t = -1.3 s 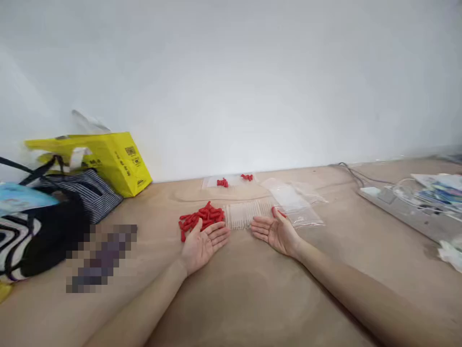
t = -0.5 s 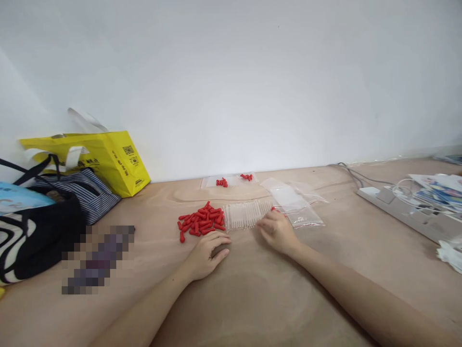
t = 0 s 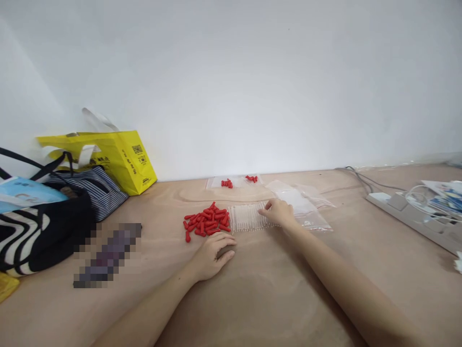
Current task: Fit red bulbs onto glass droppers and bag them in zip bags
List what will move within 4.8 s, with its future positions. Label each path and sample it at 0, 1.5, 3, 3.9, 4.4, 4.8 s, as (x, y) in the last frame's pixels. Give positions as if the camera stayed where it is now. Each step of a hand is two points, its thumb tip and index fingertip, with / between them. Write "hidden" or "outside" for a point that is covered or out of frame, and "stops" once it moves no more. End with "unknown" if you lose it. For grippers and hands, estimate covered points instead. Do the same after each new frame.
clear glass dropper tube: hidden (255, 222) (245, 237) (247, 231) stops
left hand: (233, 253)/(238, 247) (232, 232)/(233, 232) (235, 238)/(238, 242) (239, 233)/(241, 229) (240, 234)/(241, 236) (241, 235)/(242, 238)
right hand: (260, 211)/(266, 211) (264, 229)/(255, 221) (254, 240)/(245, 241) (253, 233)/(249, 233) (254, 232)/(250, 235) (251, 233)/(249, 237)

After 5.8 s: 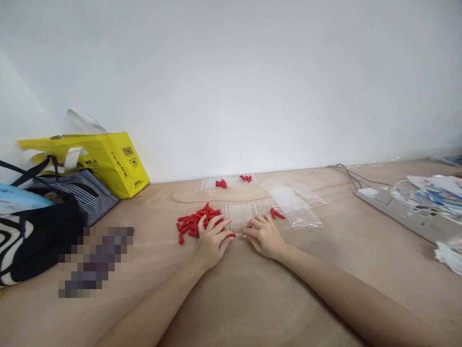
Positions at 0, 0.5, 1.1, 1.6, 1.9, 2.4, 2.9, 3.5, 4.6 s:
red rubber bulb: (231, 235) (231, 238) (275, 197) (275, 201) (269, 202) stops
clear glass dropper tube: (240, 234) (240, 238) (283, 202) (282, 207) (280, 208) (276, 211) stops
red rubber bulb: (280, 215) (280, 215) (280, 215) (280, 215) (275, 212) (238, 240) (237, 242) (230, 233) (230, 236)
clear glass dropper tube: hidden hidden hidden hidden hidden hidden hidden (248, 224) (241, 236)
left hand: (232, 236)/(234, 238) (232, 239)/(235, 241) (227, 235)/(228, 225) (227, 236)/(229, 229) (227, 235)/(229, 229) (236, 242)/(242, 238) (237, 244)/(239, 236) (231, 236)/(235, 233) (232, 236)/(234, 238)
right hand: (244, 235)/(243, 236) (244, 238)/(243, 241) (283, 202)/(282, 201) (278, 208)/(280, 211) (276, 215)/(277, 214) (242, 238)/(243, 237) (256, 211)/(260, 214) (257, 226)/(253, 227) (250, 242)/(241, 238)

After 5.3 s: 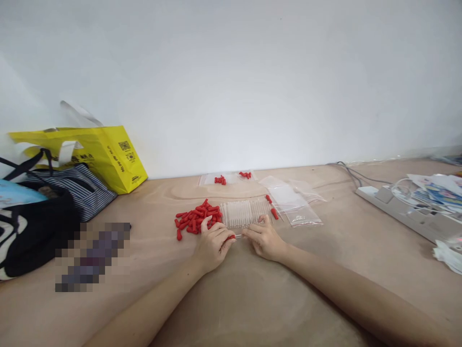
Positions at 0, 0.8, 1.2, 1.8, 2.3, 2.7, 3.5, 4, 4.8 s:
red rubber bulb: (231, 237) (228, 236) (271, 194) (272, 200) stops
clear glass dropper tube: (240, 235) (241, 234) (278, 202) (279, 206) (280, 210) stops
red rubber bulb: (274, 214) (274, 214) (274, 214) (274, 213) (246, 231) (247, 236) (229, 234) (223, 233) (224, 232)
clear glass dropper tube: hidden hidden hidden hidden hidden hidden (253, 219) (246, 228) (235, 232)
left hand: (234, 238)/(235, 240) (231, 238)/(233, 236) (230, 238)/(232, 228) (230, 238)/(231, 238) (230, 239)/(234, 232) (230, 239)/(233, 235) (229, 238)/(230, 237) (222, 236)/(226, 233) (224, 233)/(227, 234)
right hand: (251, 235)/(242, 237) (247, 237)/(242, 237) (279, 201)/(278, 205) (274, 208)/(278, 211) (245, 232)/(248, 232) (272, 210)/(276, 214) (259, 219)/(257, 220) (254, 227)/(253, 230) (248, 235)/(241, 235)

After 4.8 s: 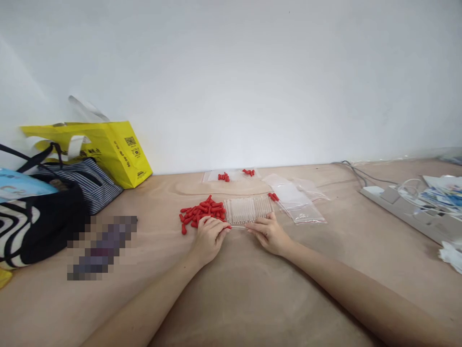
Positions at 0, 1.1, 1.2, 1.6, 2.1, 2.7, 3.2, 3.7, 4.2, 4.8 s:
red rubber bulb: (227, 227) (232, 229) (231, 228) (229, 230) (230, 229) (230, 230) (269, 190) (269, 196) stops
clear glass dropper tube: (239, 227) (242, 229) (242, 228) (243, 229) (244, 228) (242, 229) (277, 199) (275, 204) hidden hidden
left hand: (228, 229)/(230, 229) (232, 230)/(237, 229) (232, 233)/(236, 222) (232, 231)/(234, 229) (234, 231)/(235, 230) (231, 231)/(232, 233) (223, 224)/(219, 208) (225, 225)/(226, 220) (224, 223)/(225, 221) (214, 214)/(213, 209)
right hand: (251, 231)/(245, 230) (249, 230)/(247, 234) (251, 228)/(248, 232) (250, 229)/(249, 233) (249, 228)/(248, 233) (249, 231)/(247, 233) (279, 202)/(278, 206) (276, 204)/(282, 201) (276, 202)/(279, 201) (276, 209)/(278, 212)

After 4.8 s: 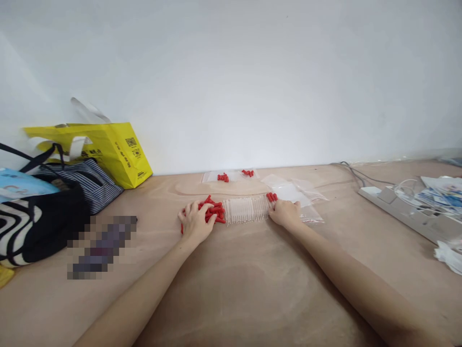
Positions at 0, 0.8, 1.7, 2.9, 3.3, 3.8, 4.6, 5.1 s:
red rubber bulb: (211, 211) (221, 227) (225, 232) (230, 235) (230, 237) (229, 236) (247, 203) (272, 195)
clear glass dropper tube: hidden (249, 226) (245, 232) (242, 234) (240, 236) (242, 234) (258, 209) (278, 202)
left hand: (212, 215)/(211, 209) (223, 228)/(224, 229) (227, 233)/(229, 234) (233, 236)/(233, 238) (234, 236)/(235, 239) (235, 237)/(235, 238) (227, 229)/(224, 216) (223, 228)/(224, 226)
right hand: (274, 209)/(276, 212) (260, 228)/(261, 229) (251, 232)/(254, 233) (247, 235)/(246, 239) (245, 235)/(243, 240) (247, 233)/(245, 239) (260, 212)/(257, 214) (278, 202)/(278, 200)

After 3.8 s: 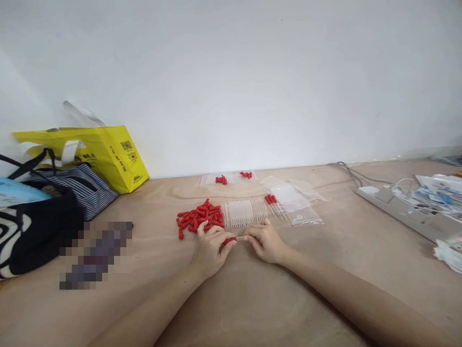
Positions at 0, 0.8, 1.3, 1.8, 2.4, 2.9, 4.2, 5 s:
red rubber bulb: (229, 240) (247, 206) (271, 197) stops
clear glass dropper tube: (242, 238) (258, 212) (278, 203) hidden hidden hidden (279, 210) (279, 210)
red rubber bulb: hidden hidden hidden hidden (217, 212) (220, 214) (229, 232) (229, 234)
clear glass dropper tube: hidden hidden hidden hidden hidden (270, 214) (245, 227) (240, 234)
left hand: (234, 240)/(235, 242) (227, 232)/(223, 219) (223, 232)/(224, 229) (218, 227)/(216, 223) (224, 212)/(217, 216) (221, 218)/(217, 220) (228, 235)/(233, 234) (231, 235)/(232, 236)
right hand: (247, 237)/(245, 243) (259, 215)/(257, 216) (278, 203)/(277, 201) (271, 208)/(275, 211) (271, 208)/(274, 211) (271, 213)/(273, 213) (253, 229)/(250, 230) (249, 237)/(244, 238)

